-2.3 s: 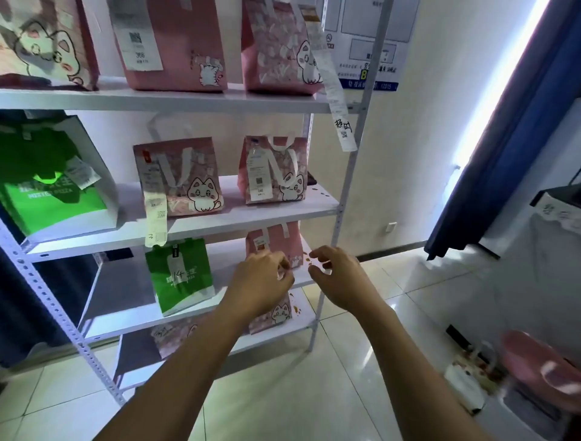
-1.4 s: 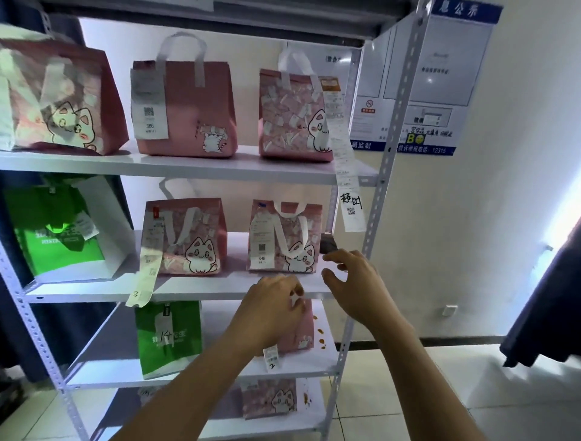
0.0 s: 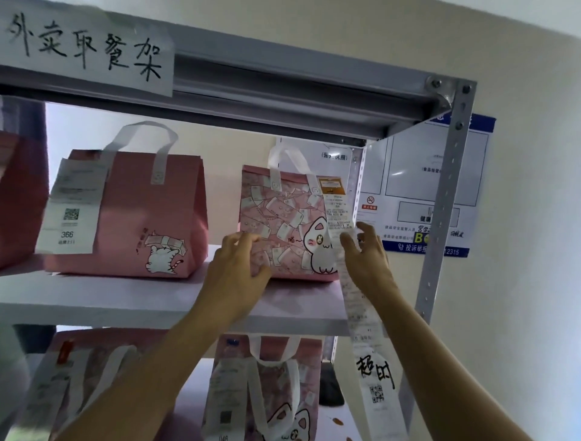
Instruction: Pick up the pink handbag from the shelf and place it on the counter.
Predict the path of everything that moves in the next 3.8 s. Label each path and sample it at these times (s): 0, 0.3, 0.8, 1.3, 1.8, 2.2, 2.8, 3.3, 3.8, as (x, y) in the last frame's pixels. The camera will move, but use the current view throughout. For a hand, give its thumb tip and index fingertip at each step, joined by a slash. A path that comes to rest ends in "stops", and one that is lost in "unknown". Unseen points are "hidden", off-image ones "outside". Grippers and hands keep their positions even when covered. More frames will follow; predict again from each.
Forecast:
pink patterned cat handbag with long receipt: (292, 225) (293, 225) (286, 228) (293, 230) (311, 240) (393, 280) outside hidden hidden
left hand: (267, 261)/(261, 236) (260, 255)/(256, 227) (245, 248)/(247, 232) (243, 258)/(249, 233) (257, 280)/(263, 245) (338, 348)/(346, 303) outside outside outside
right hand: (344, 231)/(354, 223) (347, 220)/(345, 220) (351, 225)/(346, 223) (371, 236)/(365, 224) (416, 260)/(406, 241) outside/(544, 301) unknown

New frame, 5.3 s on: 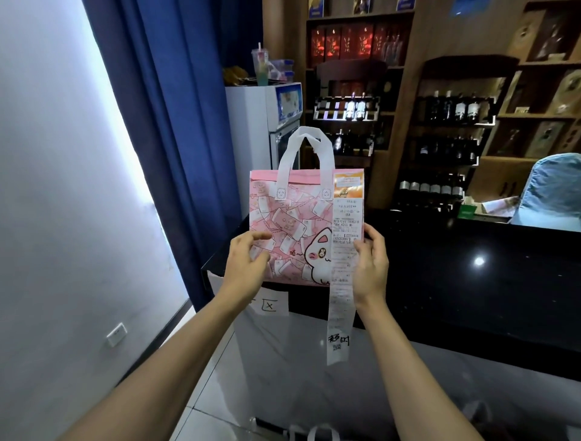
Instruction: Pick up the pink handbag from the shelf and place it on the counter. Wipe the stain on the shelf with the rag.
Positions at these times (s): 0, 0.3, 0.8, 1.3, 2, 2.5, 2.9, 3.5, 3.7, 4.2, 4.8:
pink patterned cat handbag with long receipt: (305, 227) (300, 215) (296, 198) (294, 196) (298, 194) (297, 201) (297, 201) (297, 201) (297, 201) hidden hidden
left hand: (265, 254)/(274, 236) (263, 240)/(271, 225) (266, 221)/(268, 212) (262, 222)/(266, 212) (259, 224)/(265, 212) (272, 232)/(280, 226) (264, 267)/(269, 260) (136, 356)/(141, 341) (44, 425)/(53, 405) unknown
right hand: (361, 240)/(360, 226) (346, 230)/(348, 218) (336, 216)/(335, 210) (332, 211)/(335, 209) (335, 209)/(342, 205) (336, 223)/(345, 211) (305, 258)/(304, 245) (178, 327)/(171, 310) (95, 376)/(89, 357) unknown

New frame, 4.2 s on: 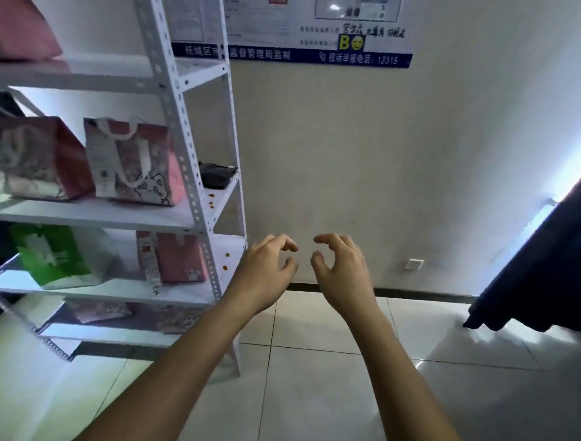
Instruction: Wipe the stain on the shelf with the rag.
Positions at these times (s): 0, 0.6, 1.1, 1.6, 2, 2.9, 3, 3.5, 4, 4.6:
dark gray and yellow rag: (216, 175) (216, 175) (216, 175) (216, 175) (216, 175) (216, 175) (216, 175) (211, 176) (219, 181) (228, 165)
left hand: (293, 256)/(297, 248) (74, 304)/(78, 294) (144, 266)/(149, 257) (261, 230)/(261, 227) (266, 214)/(264, 210) (247, 195)/(231, 187) (247, 200)/(231, 192) (246, 198)/(231, 188) (243, 189)/(230, 186) (239, 75)/(225, 59)
right hand: (314, 250)/(315, 237) (100, 293)/(107, 274) (168, 264)/(171, 250) (274, 231)/(270, 224) (277, 208)/(272, 203) (235, 170)/(229, 166) (228, 171)/(221, 164) (215, 181)/(205, 171) (225, 185)/(214, 176) (237, 164)/(226, 156)

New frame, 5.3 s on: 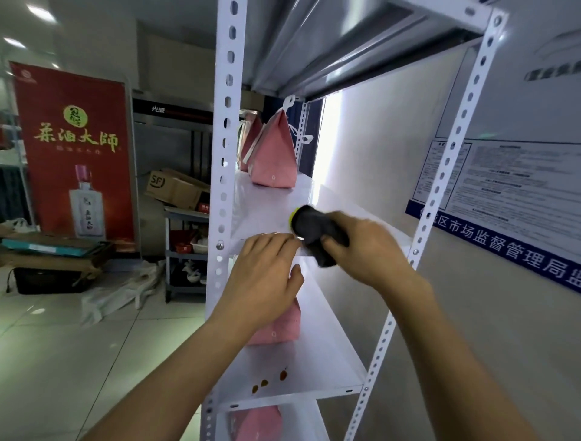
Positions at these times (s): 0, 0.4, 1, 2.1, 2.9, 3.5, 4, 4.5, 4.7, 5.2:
dark gray and yellow rag: (320, 233) (316, 223) (352, 222) (320, 236) (339, 225) (321, 222) (351, 237) (360, 246) (364, 251) (327, 340)
left hand: (294, 265)/(295, 244) (285, 260)/(277, 238) (281, 243)/(278, 231) (284, 243)/(278, 229) (285, 242)/(279, 231) (284, 242)/(279, 229) (285, 242)/(280, 230) (276, 281)/(277, 249) (266, 321)/(273, 284) (241, 429)/(242, 387)
right hand: (324, 237)/(320, 217) (310, 214)/(311, 210) (346, 216)/(352, 218) (315, 229)/(309, 227) (333, 215)/(332, 220) (313, 213)/(314, 212) (347, 227)/(347, 229) (358, 246)/(361, 238) (363, 257)/(365, 238) (324, 357)/(322, 336)

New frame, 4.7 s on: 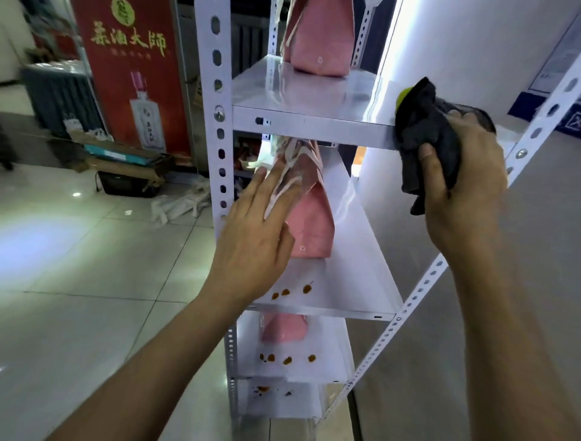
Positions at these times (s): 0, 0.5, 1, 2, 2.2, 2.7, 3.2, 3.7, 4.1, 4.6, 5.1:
dark gray and yellow rag: (432, 141) (358, 260) (317, 287) (284, 295) (278, 288) (278, 288) (360, 300) (363, 276) (357, 302) (281, 289) (361, 284)
left hand: (280, 224)/(292, 180) (256, 328)/(260, 292) (251, 335)/(255, 299) (252, 331)/(252, 305) (247, 335)/(254, 317) (246, 335)/(256, 323) (250, 337)/(251, 304) (255, 340)/(253, 320) (258, 336)/(254, 324) (252, 331)/(257, 317) (252, 334)/(252, 315)
right hand: (430, 148)/(439, 122) (351, 278)/(354, 256) (309, 304)/(315, 284) (273, 309)/(272, 292) (264, 291)/(263, 283) (259, 291)/(261, 282) (343, 292)/(343, 287) (347, 266)/(345, 261) (338, 293)/(337, 288) (266, 290)/(264, 281) (346, 268)/(348, 269)

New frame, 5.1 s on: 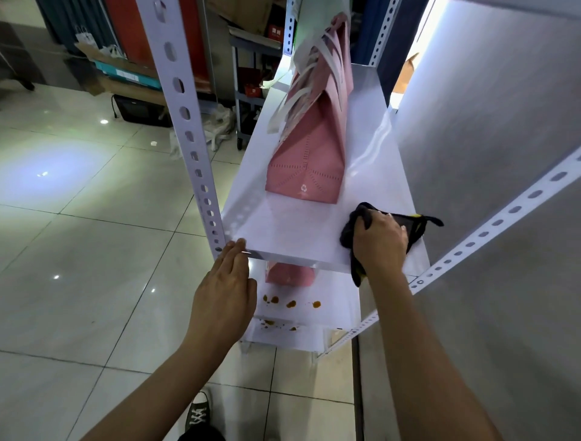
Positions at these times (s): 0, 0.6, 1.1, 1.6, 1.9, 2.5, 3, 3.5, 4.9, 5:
dark gray and yellow rag: (381, 237) (369, 248) (357, 250) (352, 256) (356, 266) (321, 328) (276, 301) (277, 305) (309, 317) (299, 316)
left hand: (242, 283)/(245, 263) (242, 286)/(245, 272) (240, 293)/(246, 280) (245, 297)/(250, 288) (244, 325)/(250, 302) (253, 354)/(254, 321) (252, 346)/(250, 315) (248, 357)/(249, 318) (258, 355)/(252, 316) (258, 353)/(252, 314)
right hand: (365, 218)/(367, 219) (350, 230)/(355, 232) (340, 237)/(344, 242) (322, 267)/(340, 241) (337, 285)/(342, 260) (311, 330)/(324, 315) (268, 311)/(270, 292) (261, 311)/(269, 300) (295, 317)/(304, 304) (282, 313)/(291, 300)

